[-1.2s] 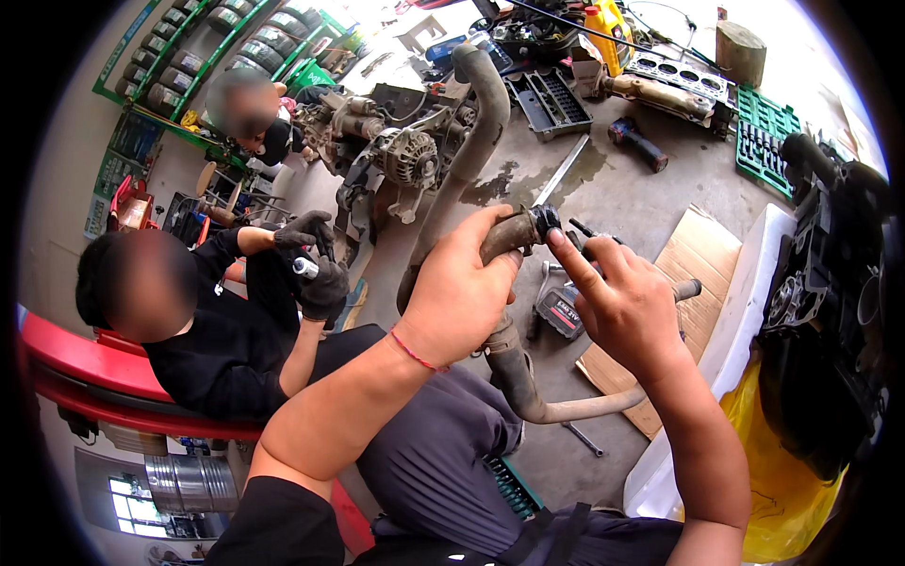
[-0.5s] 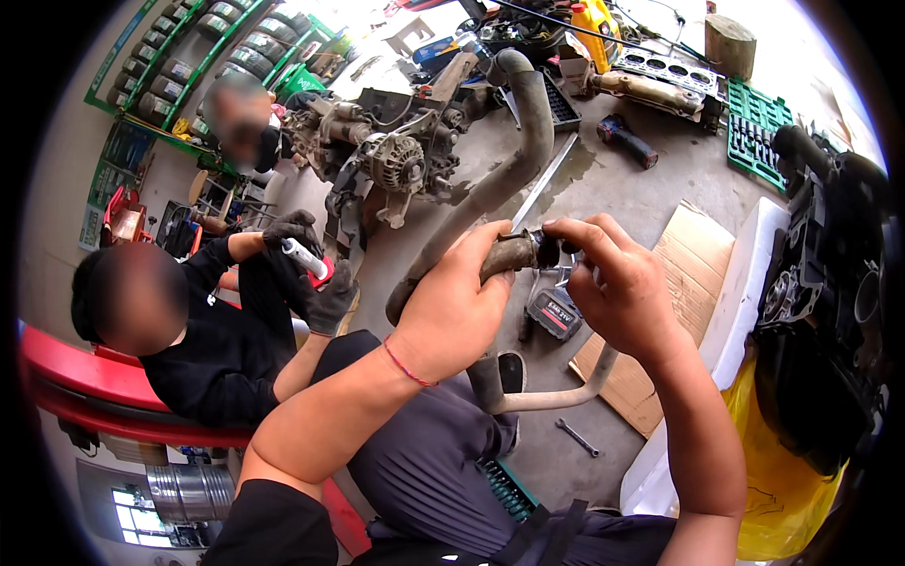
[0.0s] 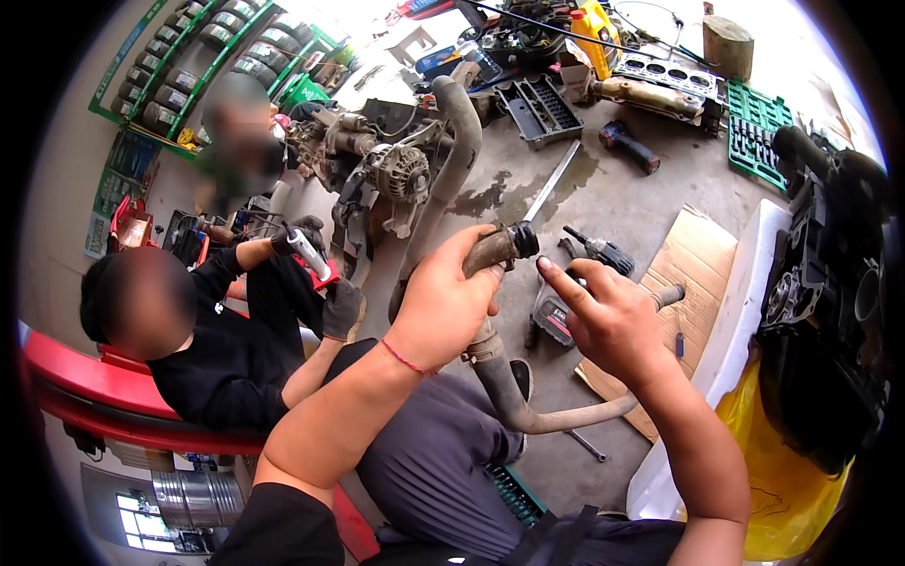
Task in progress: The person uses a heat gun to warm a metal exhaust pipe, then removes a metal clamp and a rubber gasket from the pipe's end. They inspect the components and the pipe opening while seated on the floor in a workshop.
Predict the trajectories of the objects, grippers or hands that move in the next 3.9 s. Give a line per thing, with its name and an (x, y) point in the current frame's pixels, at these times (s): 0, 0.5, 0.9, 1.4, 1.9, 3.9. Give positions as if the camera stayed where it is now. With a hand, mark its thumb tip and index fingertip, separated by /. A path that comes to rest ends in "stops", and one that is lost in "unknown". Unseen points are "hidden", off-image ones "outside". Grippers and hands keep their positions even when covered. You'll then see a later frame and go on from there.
bent metal pipe with attached rubber hoses: (485, 255) (493, 251) (515, 272) (510, 277) (484, 246) (542, 294)
left hand: (497, 270)/(499, 237) (499, 265)/(500, 230) (505, 284)/(520, 231) (517, 292)/(533, 246) (497, 259)/(501, 220) (555, 273)/(547, 245)
right hand: (579, 308)/(549, 254) (577, 294)/(527, 245) (620, 271)/(557, 257) (595, 340)/(570, 257) (621, 314)/(593, 249) (706, 298)/(712, 243)

